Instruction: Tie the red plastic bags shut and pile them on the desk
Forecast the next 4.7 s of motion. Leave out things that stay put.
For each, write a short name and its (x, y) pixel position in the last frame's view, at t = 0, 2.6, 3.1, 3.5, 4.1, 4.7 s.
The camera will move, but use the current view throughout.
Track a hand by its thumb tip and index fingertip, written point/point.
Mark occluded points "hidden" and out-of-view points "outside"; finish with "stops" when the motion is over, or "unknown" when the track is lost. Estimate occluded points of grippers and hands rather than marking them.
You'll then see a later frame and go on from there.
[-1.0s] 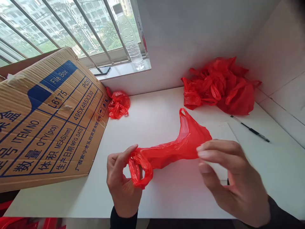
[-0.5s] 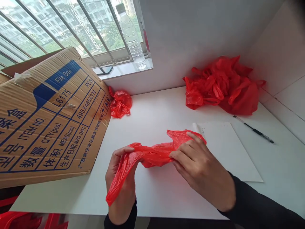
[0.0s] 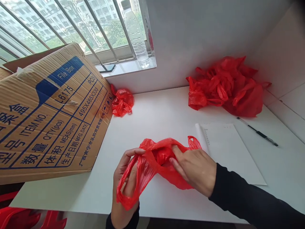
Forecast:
red plastic bag: (164, 162) (181, 168) (186, 214) (175, 178) (173, 175) (178, 168)
left hand: (141, 162)/(141, 155) (118, 160)/(149, 179) (186, 162)/(173, 195) (157, 136)/(176, 138) (164, 165)/(171, 157) (145, 175)/(149, 157)

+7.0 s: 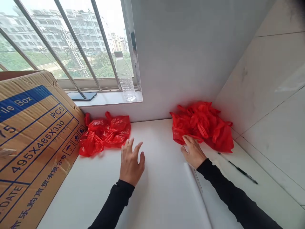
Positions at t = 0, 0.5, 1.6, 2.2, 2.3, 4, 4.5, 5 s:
red plastic bag: (182, 130) (168, 191) outside outside outside outside outside outside
left hand: (143, 151)/(143, 143) (163, 186)/(165, 174) outside/(137, 212) outside outside outside outside outside
right hand: (184, 146)/(180, 137) (189, 199)/(175, 185) (204, 224)/outside outside outside unknown

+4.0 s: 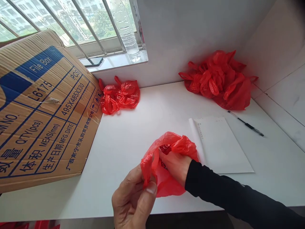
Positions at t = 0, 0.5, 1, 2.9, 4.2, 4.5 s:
red plastic bag: (169, 162) (171, 164) (175, 163) (197, 195) (171, 176) (172, 175)
left hand: (149, 180)/(144, 164) (150, 181)/(144, 167) (153, 177)/(149, 163) (213, 205)/(202, 163) (158, 156)/(165, 149) (157, 156)/(164, 145)

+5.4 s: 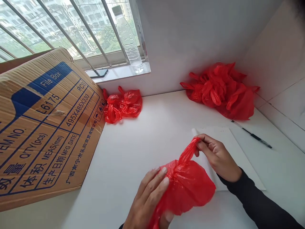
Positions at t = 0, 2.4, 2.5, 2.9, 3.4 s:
red plastic bag: (185, 186) (148, 102) stops
red plastic bag: (193, 91) (191, 82) (190, 85) (187, 108) (181, 182)
left hand: (171, 212)/(171, 184) (187, 108)/(186, 103) (185, 111)/(183, 109) (172, 120)/(170, 117) (164, 175)/(171, 170)

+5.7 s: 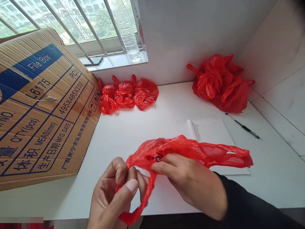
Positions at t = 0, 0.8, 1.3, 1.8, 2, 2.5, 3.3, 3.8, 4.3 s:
red plastic bag: (172, 154) (161, 156) (158, 159) hidden hidden hidden (180, 185) hidden (184, 173)
left hand: (132, 179)/(122, 189) (129, 174)/(125, 161) (102, 169)/(102, 150) (194, 217)/(165, 151) (182, 211)/(177, 167) (185, 185)/(171, 154) (174, 153)/(182, 158) (165, 148)/(170, 168) (166, 155)/(171, 165)
right hand: (174, 177)/(157, 175) (160, 153)/(158, 160) (211, 157)/(208, 138) (172, 185)/(164, 184) (180, 176)/(174, 177) (186, 182)/(171, 167) (174, 166)/(168, 152) (191, 138)/(185, 139) (184, 148)/(173, 145)

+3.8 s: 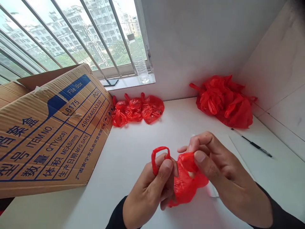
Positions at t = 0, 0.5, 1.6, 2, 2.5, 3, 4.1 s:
red plastic bag: (186, 180) (185, 179) (175, 187) (177, 181) (180, 178) (164, 175) (112, 132)
red plastic bag: (210, 101) (210, 101) (210, 101) (210, 101) (210, 101) (210, 101) (206, 95)
left hand: (171, 161)/(176, 181) (173, 168)/(178, 178) (165, 175)/(173, 166) (154, 187)/(160, 166) (176, 193)/(176, 169) (147, 173)/(152, 162) unknown
right hand: (192, 154)/(188, 154) (187, 162)/(178, 159) (175, 162)/(164, 159) (184, 154)/(186, 159) (178, 172)/(172, 159) (192, 168)/(188, 153) (204, 111)/(205, 106)

